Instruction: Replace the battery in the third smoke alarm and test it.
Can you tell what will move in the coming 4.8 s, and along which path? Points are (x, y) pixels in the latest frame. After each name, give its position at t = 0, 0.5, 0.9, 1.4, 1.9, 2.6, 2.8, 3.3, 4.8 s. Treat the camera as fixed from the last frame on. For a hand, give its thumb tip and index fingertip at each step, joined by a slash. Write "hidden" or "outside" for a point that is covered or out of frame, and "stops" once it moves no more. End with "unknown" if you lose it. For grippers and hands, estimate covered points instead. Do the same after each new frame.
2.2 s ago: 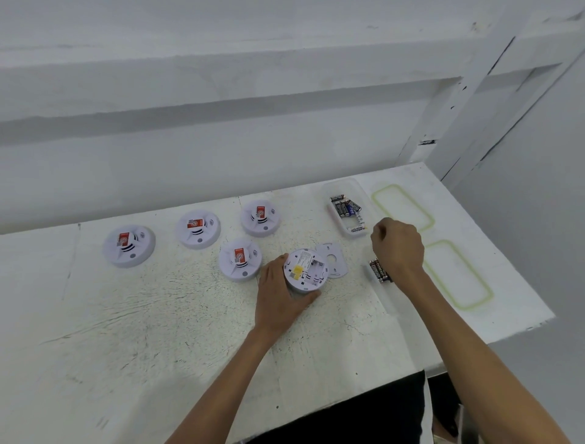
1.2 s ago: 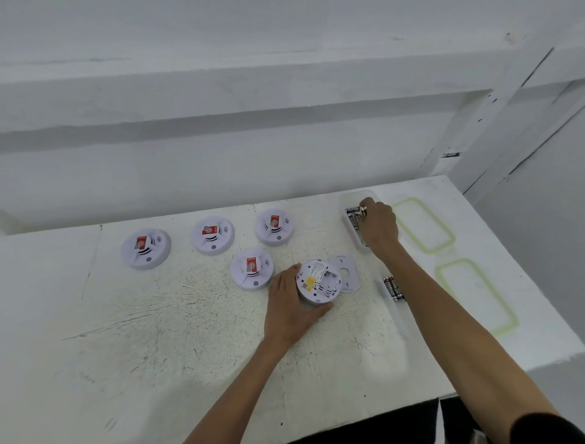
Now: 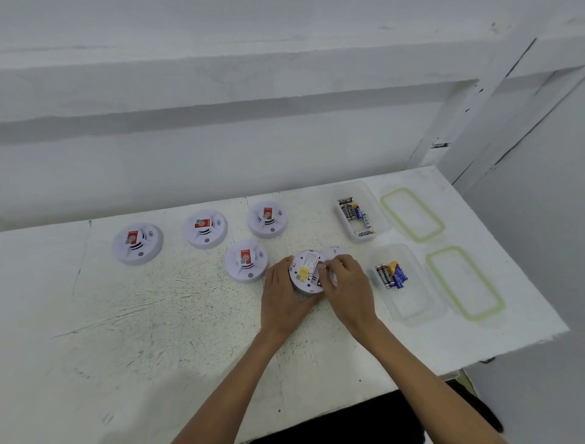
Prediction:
black AA battery: hidden hidden hidden hidden (360, 211) (323, 252) (322, 261) (316, 272) (310, 267)
left hand: (326, 287)/(299, 260) (326, 288)/(302, 264) (325, 292)/(296, 261) (325, 291)/(294, 260) (325, 290)/(294, 259) (326, 287)/(297, 259) (324, 287)/(297, 260) (325, 291)/(297, 259) (318, 286)/(285, 258)
right hand: (323, 266)/(327, 269) (332, 248)/(330, 251) (362, 218)/(352, 199) (354, 218)/(351, 206) (360, 221)/(358, 215) (306, 246)/(318, 261) (314, 257)/(325, 274) (310, 278)/(315, 270) (326, 262)/(343, 255)

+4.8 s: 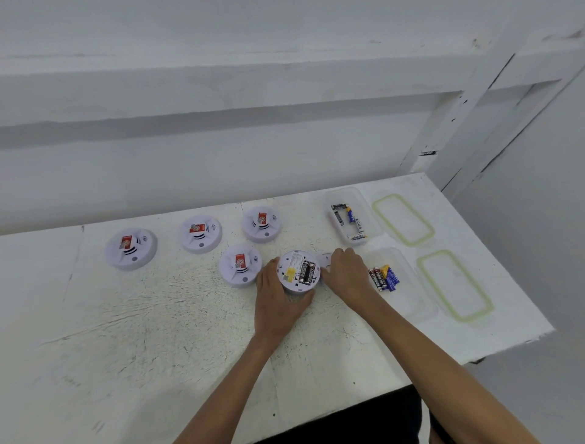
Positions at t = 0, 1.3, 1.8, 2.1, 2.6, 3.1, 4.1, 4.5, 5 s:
white mounting plate: (326, 262) (293, 268) (294, 267) stops
left hand: (313, 289)/(280, 262) (311, 285)/(275, 260) (311, 290)/(280, 265) (313, 291)/(281, 269) (310, 288)/(280, 266) (312, 288)/(280, 268) (310, 291)/(278, 260) (311, 292)/(282, 262) (298, 276)/(277, 259)
right hand: (320, 266)/(336, 259) (291, 280)/(287, 231) (296, 284)/(301, 243) (307, 291)/(307, 254) (309, 286)/(310, 258) (306, 290)/(311, 258) (283, 276)/(304, 259) (285, 279)/(304, 261) (305, 284)/(303, 264)

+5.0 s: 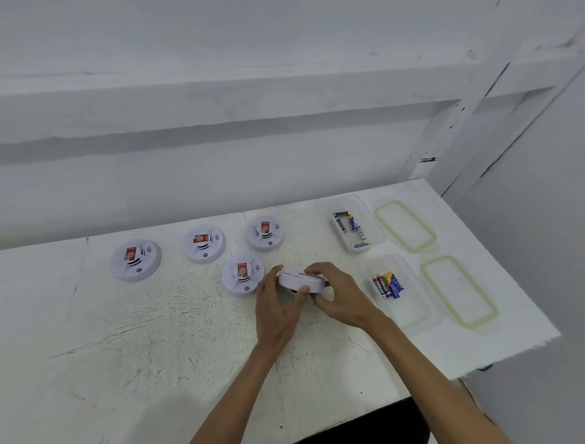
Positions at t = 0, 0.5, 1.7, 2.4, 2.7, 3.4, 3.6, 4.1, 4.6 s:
white round smoke alarm: (302, 281) (309, 271) (310, 258) (308, 263) (308, 263) stops
left hand: (303, 284)/(281, 267) (297, 287)/(290, 271) (312, 273)/(294, 250) (307, 278)/(300, 269) (309, 279)/(305, 273) (297, 266)/(299, 266) (291, 263)/(298, 265) stops
right hand: (310, 292)/(307, 272) (322, 272)/(318, 264) (322, 257)/(317, 248) (321, 259)/(316, 248) stops

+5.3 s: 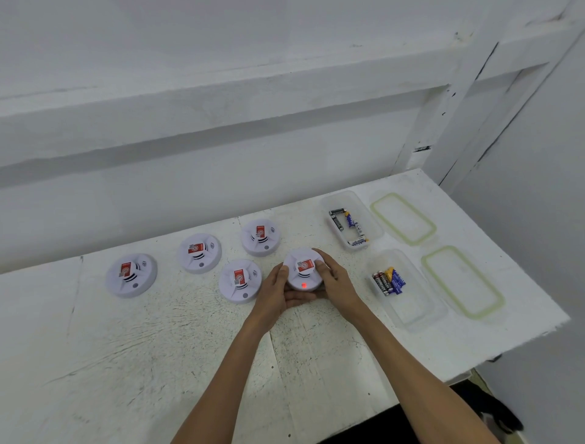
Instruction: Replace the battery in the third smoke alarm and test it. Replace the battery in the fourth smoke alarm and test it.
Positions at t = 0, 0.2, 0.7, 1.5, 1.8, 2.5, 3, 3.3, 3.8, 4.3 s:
white round smoke alarm: (304, 269) (305, 269) (305, 269) (304, 269) (303, 269) (209, 280) (170, 310) stops
left hand: (289, 267)/(295, 267) (288, 267)/(296, 267) (287, 267)/(295, 267) (288, 267)/(295, 268) (289, 268)/(294, 265) (189, 284)/(187, 278) (154, 317)/(162, 318) (162, 311)/(160, 306) (241, 300)/(230, 277) (234, 276)/(234, 269)
right hand: (316, 260)/(309, 251) (317, 260)/(309, 251) (317, 260)/(309, 251) (317, 260)/(309, 251) (316, 260)/(313, 253) (224, 272)/(223, 263) (197, 309)/(183, 296) (203, 300)/(193, 284) (260, 281)/(260, 264) (263, 271)/(265, 263)

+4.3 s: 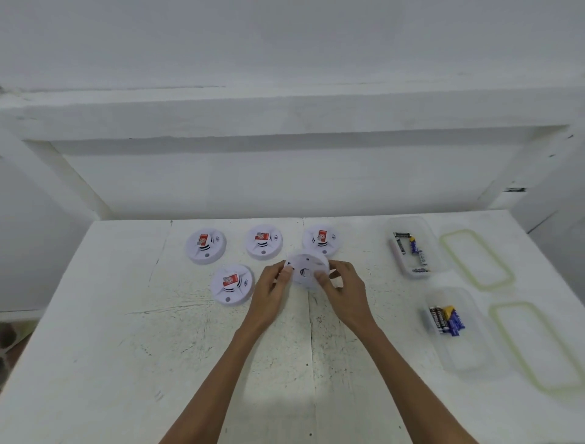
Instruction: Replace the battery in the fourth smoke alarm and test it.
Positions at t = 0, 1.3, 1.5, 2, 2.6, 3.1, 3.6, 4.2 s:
white round smoke alarm: (306, 270) (362, 295) (362, 295) (362, 296) (358, 295) (355, 295) (354, 299) (350, 295)
white mounting plate: (306, 272) (362, 291) (362, 290) (364, 292) (371, 282) (381, 281) hidden hidden
left hand: (293, 269)/(293, 263) (364, 314)/(349, 280) (365, 313)/(350, 279) (368, 314)/(350, 278) (365, 316)/(352, 282) (362, 317)/(345, 280) (364, 324)/(342, 280) (355, 319)/(343, 275)
right hand: (319, 272)/(323, 266) (354, 304)/(374, 281) (354, 303)/(370, 280) (357, 303)/(368, 280) (364, 290)/(378, 276) (379, 278)/(385, 283) (360, 285)/(364, 279) (353, 287)/(356, 278)

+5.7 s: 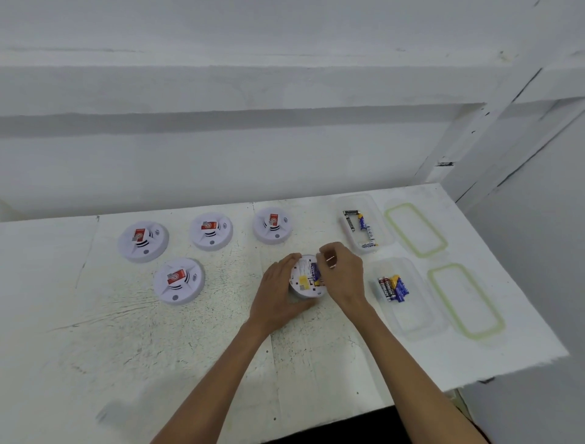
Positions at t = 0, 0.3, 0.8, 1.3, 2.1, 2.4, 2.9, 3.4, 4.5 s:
blue and yellow AA battery: (327, 261) (370, 257) (398, 281) (399, 282) (402, 284) (402, 284) (402, 284) (402, 284) hidden
blue and yellow AA battery: (315, 274) (315, 274) (315, 274) (315, 274) (316, 277) (319, 281) (316, 278) (314, 277) (410, 279)
right hand: (321, 254)/(322, 252) (375, 250)/(373, 244) (409, 289)/(400, 285) (383, 267)/(377, 260) (315, 275)/(327, 277) (310, 286)/(316, 273) (300, 274)/(300, 266) (301, 273)/(303, 269) (403, 278)/(403, 278)

